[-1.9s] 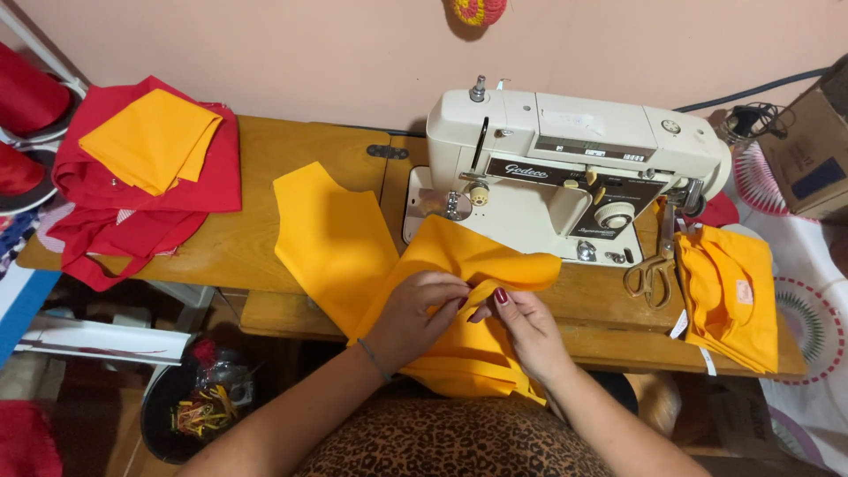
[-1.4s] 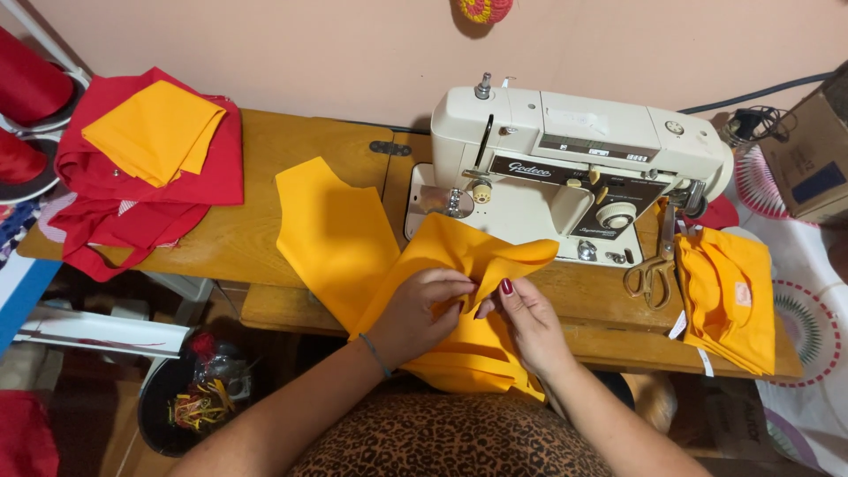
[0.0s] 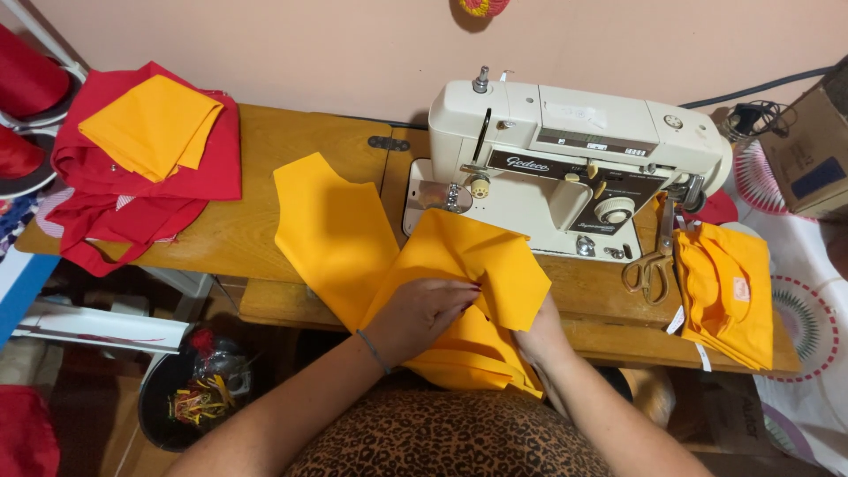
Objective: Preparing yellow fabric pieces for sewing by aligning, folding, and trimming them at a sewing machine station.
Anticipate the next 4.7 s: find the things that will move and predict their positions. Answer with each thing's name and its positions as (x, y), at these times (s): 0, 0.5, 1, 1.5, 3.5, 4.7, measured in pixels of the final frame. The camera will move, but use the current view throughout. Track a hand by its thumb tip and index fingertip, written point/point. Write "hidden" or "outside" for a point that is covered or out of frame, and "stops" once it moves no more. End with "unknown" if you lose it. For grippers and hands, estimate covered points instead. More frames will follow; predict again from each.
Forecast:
yellow fabric bodice panel: (466, 278) (466, 276) (453, 272) (495, 269) hidden hidden
yellow fabric bodice panel: (334, 236) (334, 236) (334, 236) (334, 236) (424, 338) (383, 304)
left hand: (463, 299)/(482, 289) (462, 297)/(479, 292) (467, 297)/(460, 299) (443, 165)/(438, 150) (289, 255)/(300, 240) (342, 254)/(344, 215)
right hand: (525, 328)/(517, 325) (503, 329)/(500, 322) (485, 317)/(486, 307) (640, 190)/(646, 175) unknown

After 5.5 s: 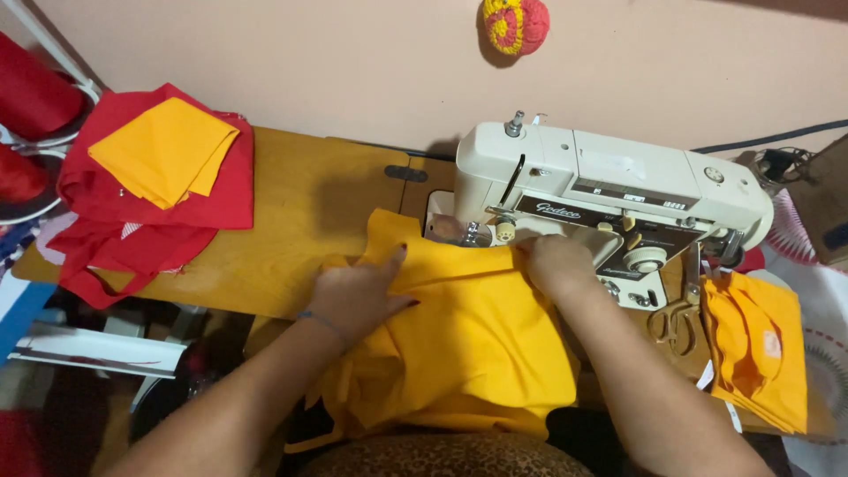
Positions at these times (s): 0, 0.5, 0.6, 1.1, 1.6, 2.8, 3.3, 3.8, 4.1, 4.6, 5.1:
yellow fabric bodice panel: hidden hidden hidden hidden hidden (476, 438) (508, 363) (507, 424) (493, 407) (490, 400) (471, 362)
yellow fabric bodice panel: (450, 331) (450, 327) (454, 323) (431, 310) (433, 310) (375, 315) stops
left hand: (410, 300)/(401, 249) (411, 284)/(384, 242) (416, 282)/(390, 242) (410, 232)/(383, 192) (367, 295)/(348, 254) (511, 355)/(550, 253) (502, 287)/(511, 292) (507, 340)/(515, 271) (507, 324)/(512, 262) (505, 337)/(506, 269) (497, 318)/(499, 267)
right hand: (528, 265)/(522, 256) (516, 264)/(514, 257) (522, 253)/(518, 248) (500, 261)/(511, 243) (485, 311)/(502, 264) (591, 311)/(565, 272) (591, 269)/(581, 215) (532, 346)/(555, 322) (534, 343)/(546, 316) (539, 333)/(546, 310) (527, 287)/(523, 278)

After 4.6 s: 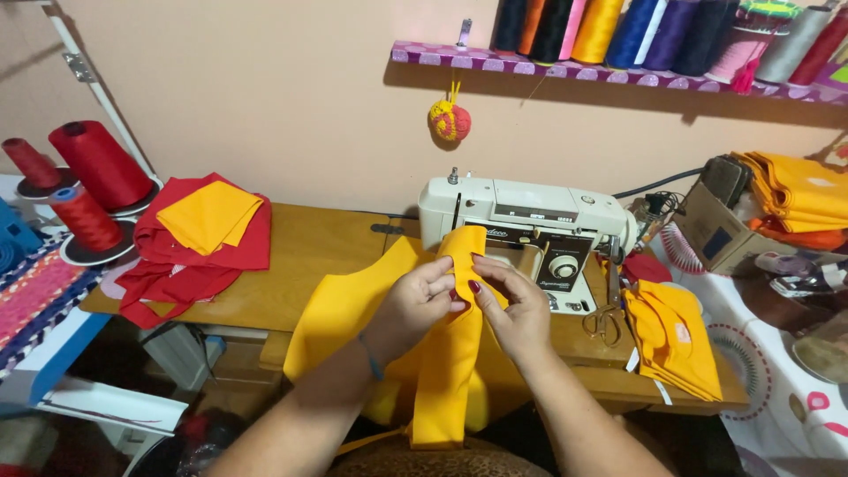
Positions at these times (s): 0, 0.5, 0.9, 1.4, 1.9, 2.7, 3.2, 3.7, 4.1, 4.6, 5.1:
yellow fabric bodice panel: (448, 344) (442, 351) (444, 363) (444, 359) (442, 372) (445, 369) (445, 363) (446, 351) (442, 352) (456, 323) (632, 339)
left hand: (454, 299)/(453, 258) (459, 314)/(458, 277) (457, 328)/(461, 319) (459, 332)/(463, 335) (467, 349)/(463, 330) (464, 351)/(465, 332) (460, 344)/(458, 339) (446, 321)/(439, 322) (445, 324)/(440, 325) (394, 294)/(389, 303) (414, 313)/(407, 305)
right hand: (473, 285)/(474, 266) (476, 283)/(473, 277) (471, 301)/(469, 289) (472, 301)/(471, 286) (472, 302)/(471, 286) (471, 300)/(471, 286) (471, 300)/(471, 286) (474, 298)/(469, 287) (467, 336)/(485, 304) (528, 319)/(527, 301) (504, 297)/(503, 274)

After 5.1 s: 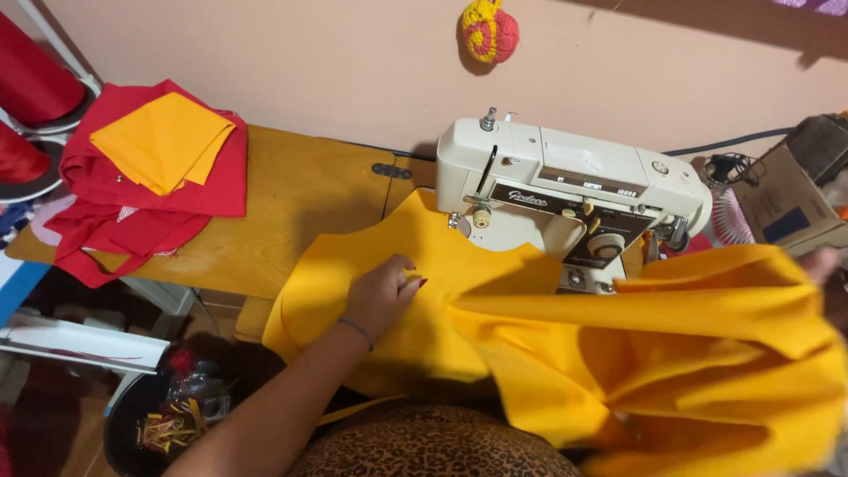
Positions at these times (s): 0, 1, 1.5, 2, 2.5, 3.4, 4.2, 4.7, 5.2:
yellow fabric bodice panel: (689, 358) (422, 332) (430, 330) (444, 309) (441, 324) (452, 320) (423, 322) (428, 324) (430, 322)
yellow fabric bodice panel: (411, 291) (411, 291) (411, 291) (411, 291) (411, 291) (411, 291) (312, 334) (316, 340) (324, 346)
left hand: (419, 283)/(411, 271) (360, 276)/(358, 293) (362, 262)/(376, 249) (373, 239)/(359, 220) (377, 266)/(370, 258) (376, 249)/(363, 210) (375, 276)/(400, 255) (373, 276)/(397, 260) (373, 269)/(390, 251)
right hand: (533, 281)/(534, 251) (440, 303)/(439, 282) (472, 321)/(483, 310) (487, 282)/(507, 278) (482, 301)/(506, 277) (517, 308)/(525, 302) (402, 243)/(407, 238) (404, 259)/(408, 237) (405, 252)/(407, 234)

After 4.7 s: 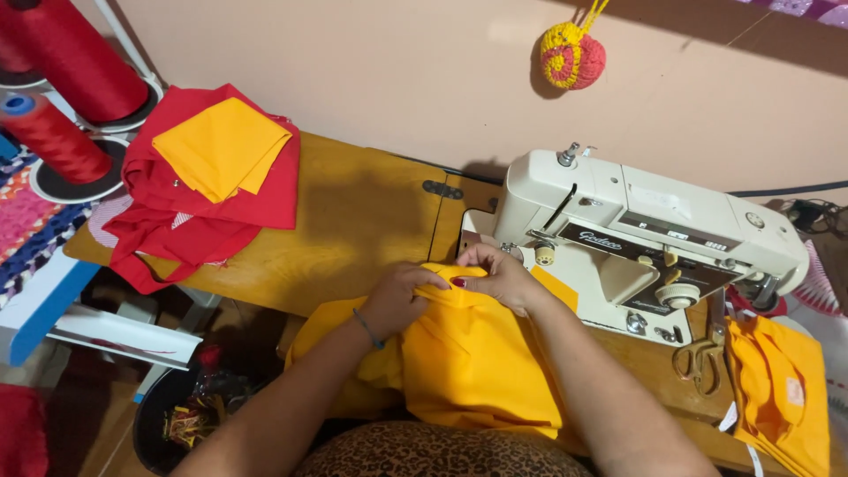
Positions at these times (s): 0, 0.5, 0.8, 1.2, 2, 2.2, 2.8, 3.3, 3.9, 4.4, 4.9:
yellow fabric bodice panel: (474, 358) (476, 355) (477, 354) (472, 349) (478, 390) (542, 420) (583, 428) outside outside outside (643, 454)
yellow fabric bodice panel: (358, 364) (365, 371) (366, 368) (360, 375) (404, 353) hidden hidden hidden hidden hidden hidden
left hand: (419, 300)/(446, 287) (419, 293)/(439, 275) (421, 291)/(438, 275) (422, 293)/(423, 259) (350, 397)/(369, 371) outside/(423, 421) (540, 382)/(533, 290) (566, 471)/(568, 443) outside outside (547, 352)/(526, 355)
right hand: (453, 286)/(458, 262) (454, 277)/(456, 258) (453, 275)/(456, 260) (447, 260)/(453, 250) (620, 211)/(643, 219) outside (832, 253)/outside (824, 384)/(843, 376) outside outside outside

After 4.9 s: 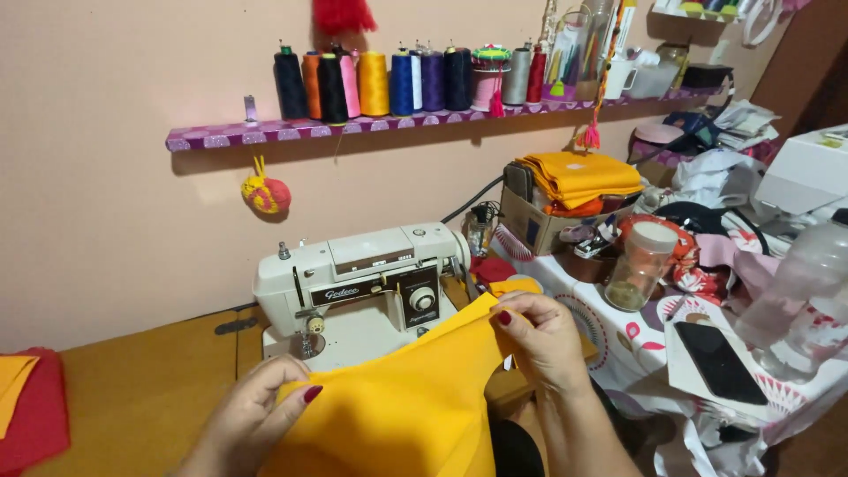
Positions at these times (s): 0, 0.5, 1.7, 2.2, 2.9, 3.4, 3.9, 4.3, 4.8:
yellow fabric bodice panel: (398, 411) (412, 415) outside outside outside outside outside outside (87, 473)
left hand: (310, 389)/(302, 402) (340, 450)/(306, 475) (48, 349)/(50, 331) (296, 386)/(291, 373) (300, 380)/(302, 382) (304, 381)/(306, 382) (309, 385)/(313, 372) (307, 380)/(310, 378) (304, 375)/(310, 377)
right hand: (500, 315)/(501, 308) (478, 323)/(489, 312) (297, 399)/(309, 395) (305, 379)/(312, 375) (333, 345)/(338, 344) (315, 391)/(319, 389) (322, 390)/(329, 394) stops

